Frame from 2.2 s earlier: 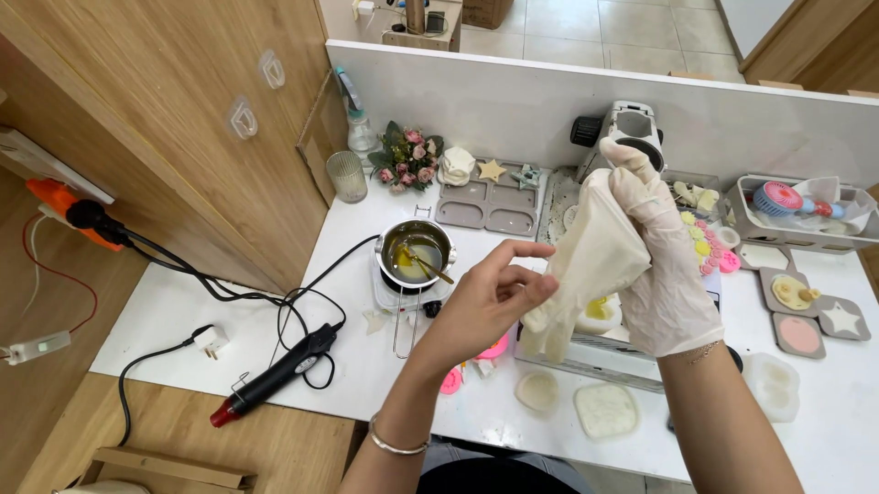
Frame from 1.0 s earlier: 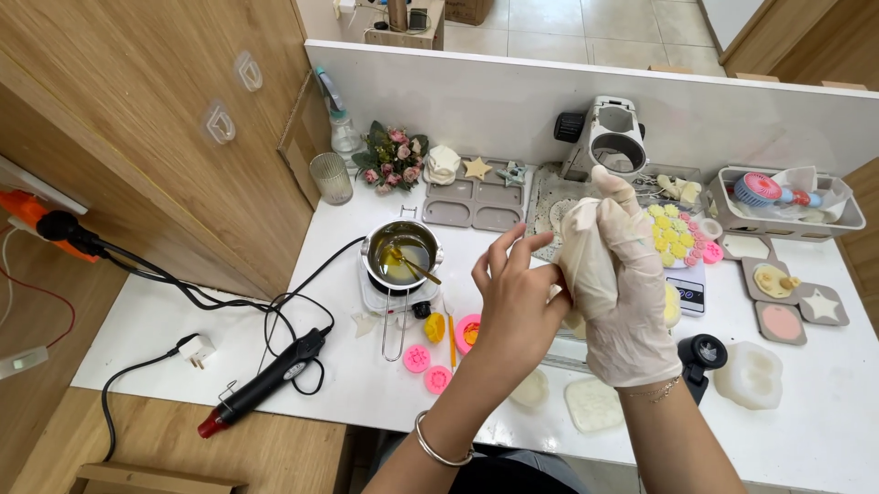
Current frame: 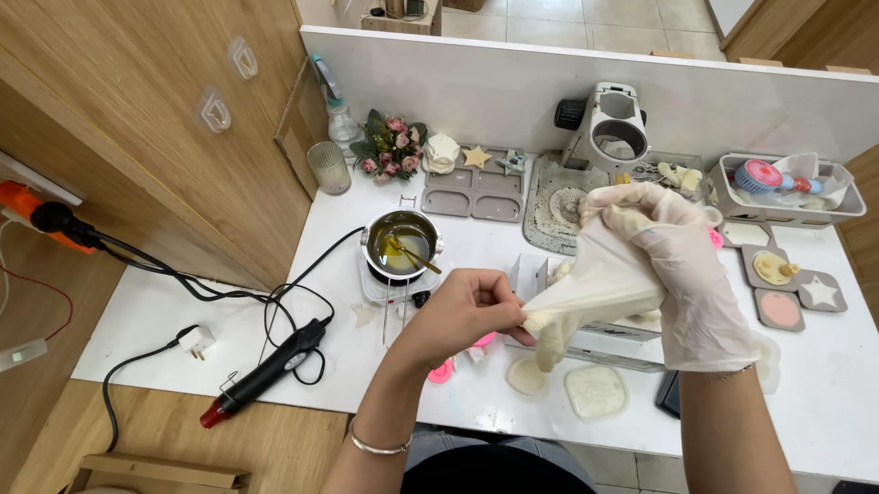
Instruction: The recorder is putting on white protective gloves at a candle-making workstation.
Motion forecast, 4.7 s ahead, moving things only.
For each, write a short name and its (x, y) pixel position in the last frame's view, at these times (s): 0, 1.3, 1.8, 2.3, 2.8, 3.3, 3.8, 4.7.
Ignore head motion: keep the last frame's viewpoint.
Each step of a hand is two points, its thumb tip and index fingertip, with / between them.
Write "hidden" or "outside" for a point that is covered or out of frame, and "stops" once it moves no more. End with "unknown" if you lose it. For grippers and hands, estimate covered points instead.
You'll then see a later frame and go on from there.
white latex glove: (597, 281) (619, 243) (600, 249) (602, 244) (594, 246) (595, 247) (605, 255) (543, 244)
left hand: (524, 315)/(516, 320) (568, 327)/(545, 276) (543, 278)/(541, 282) (532, 276)/(524, 284) (516, 276)/(520, 285) (508, 279)/(517, 270) (539, 290)/(537, 277) (443, 258)/(427, 247)
right hand: (612, 209)/(607, 198) (633, 167)/(624, 154) (635, 167)/(622, 151) (645, 169)/(636, 154) (644, 169)/(636, 155) (645, 173)/(629, 157) (657, 177)/(643, 156) (596, 219)/(568, 192)

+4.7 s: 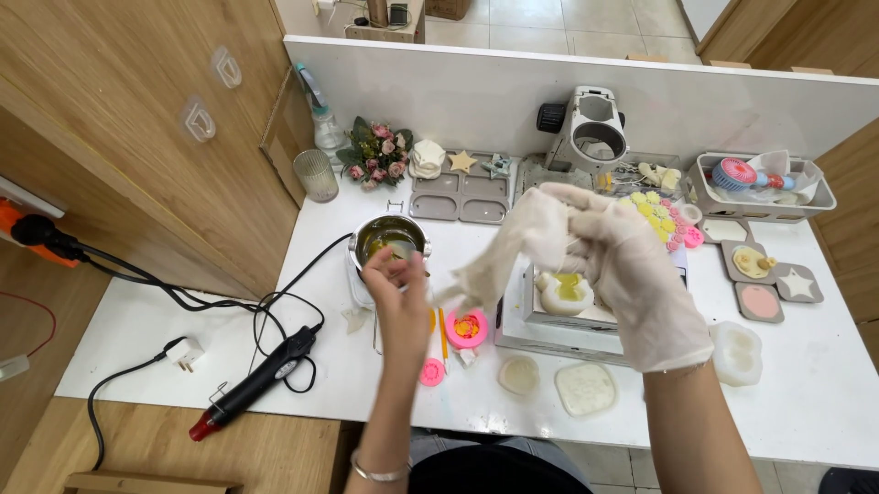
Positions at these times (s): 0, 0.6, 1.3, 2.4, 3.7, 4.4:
white latex glove: (519, 244) (497, 271) (507, 274) (463, 237) (504, 239) (505, 256)
left hand: (423, 262)/(408, 252) (487, 247)/(479, 234) (515, 267)/(506, 259) (469, 249)/(486, 236) (481, 234)/(526, 226) (496, 259)/(514, 247)
right hand: (569, 218)/(542, 193) (510, 253)/(524, 241) (510, 249)/(502, 246) (483, 330)/(490, 320) (492, 294)/(515, 254) (542, 321)/(542, 303)

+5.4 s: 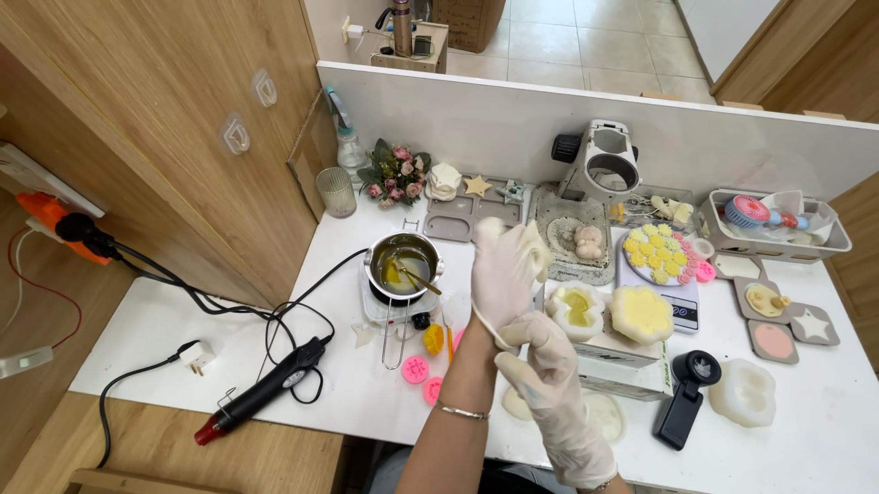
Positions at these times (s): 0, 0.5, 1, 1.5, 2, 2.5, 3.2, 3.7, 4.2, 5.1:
white latex glove: (505, 272) (488, 300) (501, 321) (502, 323) (495, 323) (486, 329) (474, 333) (460, 317) (445, 311) (446, 323)
left hand: (496, 228)/(528, 229) (526, 294)/(552, 275) (493, 261)/(569, 261) (462, 229)/(589, 268) (461, 248)/(567, 268) (447, 239)/(569, 260) (436, 255)/(534, 264) (508, 314)/(544, 269) (410, 252)/(461, 244) (425, 270)/(491, 243)
right hand: (502, 363)/(507, 350) (545, 266)/(550, 244) (584, 244)/(580, 237) (591, 251)/(577, 245) (568, 267)/(568, 268) (578, 260)/(565, 264) (593, 271)/(579, 266) (579, 269)/(574, 259) (489, 356)/(491, 376) (535, 313)/(527, 309)

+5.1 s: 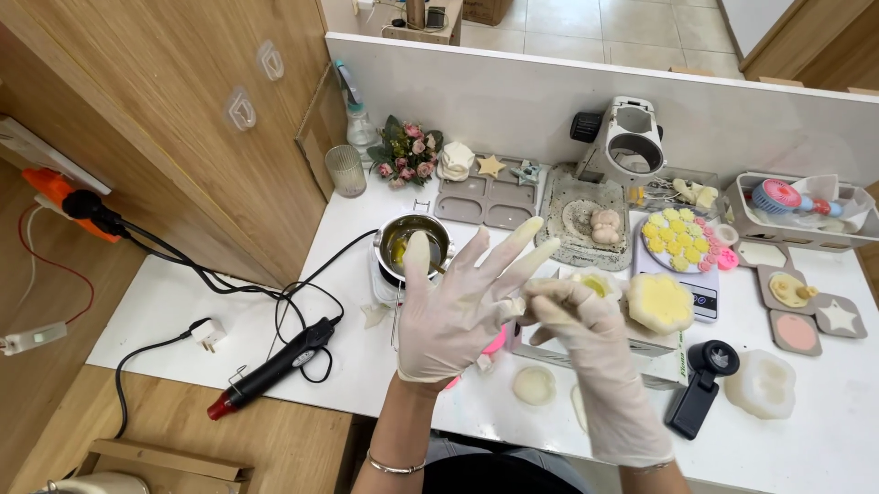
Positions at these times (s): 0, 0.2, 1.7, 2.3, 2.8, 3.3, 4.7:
white latex glove: (456, 309) (467, 316) (461, 291) (458, 304) (463, 341) (462, 354) (455, 357)
left hand: (435, 254)/(506, 227) (531, 309)/(535, 265) (408, 239)/(474, 202) (385, 256)/(502, 243) (394, 266)/(544, 277) (393, 270)/(535, 277) (388, 281)/(526, 273)
right hand: (549, 300)/(540, 296) (538, 305)/(540, 301) (482, 338)/(478, 361) (527, 356)/(504, 354) (548, 274)/(544, 276) (544, 277)/(533, 277) (590, 259)/(581, 264)

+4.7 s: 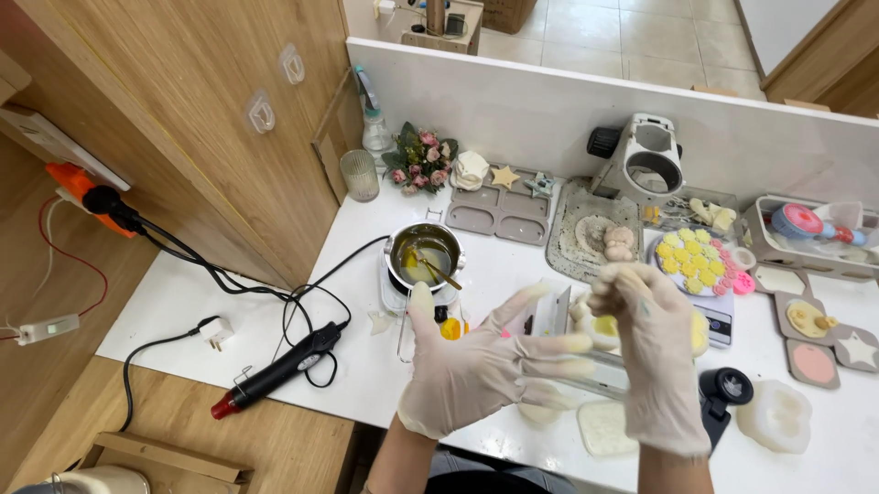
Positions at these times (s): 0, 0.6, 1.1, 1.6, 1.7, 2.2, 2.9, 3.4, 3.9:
white latex glove: (474, 368) (479, 319) (464, 325) (458, 311) (449, 298) (479, 258) (494, 264) (496, 249) (486, 256)
left hand: (409, 288)/(551, 287) (457, 274)/(498, 254) (440, 280)/(469, 252) (396, 266)/(449, 252) (390, 259)/(425, 230) (513, 222)/(473, 167) (437, 200)/(460, 170) (404, 208)/(459, 136) (497, 174)/(483, 147)
right hand: (615, 277)/(605, 280) (453, 394)/(462, 364) (453, 393)/(455, 379) (473, 388)/(472, 386) (482, 369)/(482, 371) (503, 328)/(514, 317) (524, 321)/(540, 305) (514, 331)/(526, 309) (501, 389)/(504, 364)

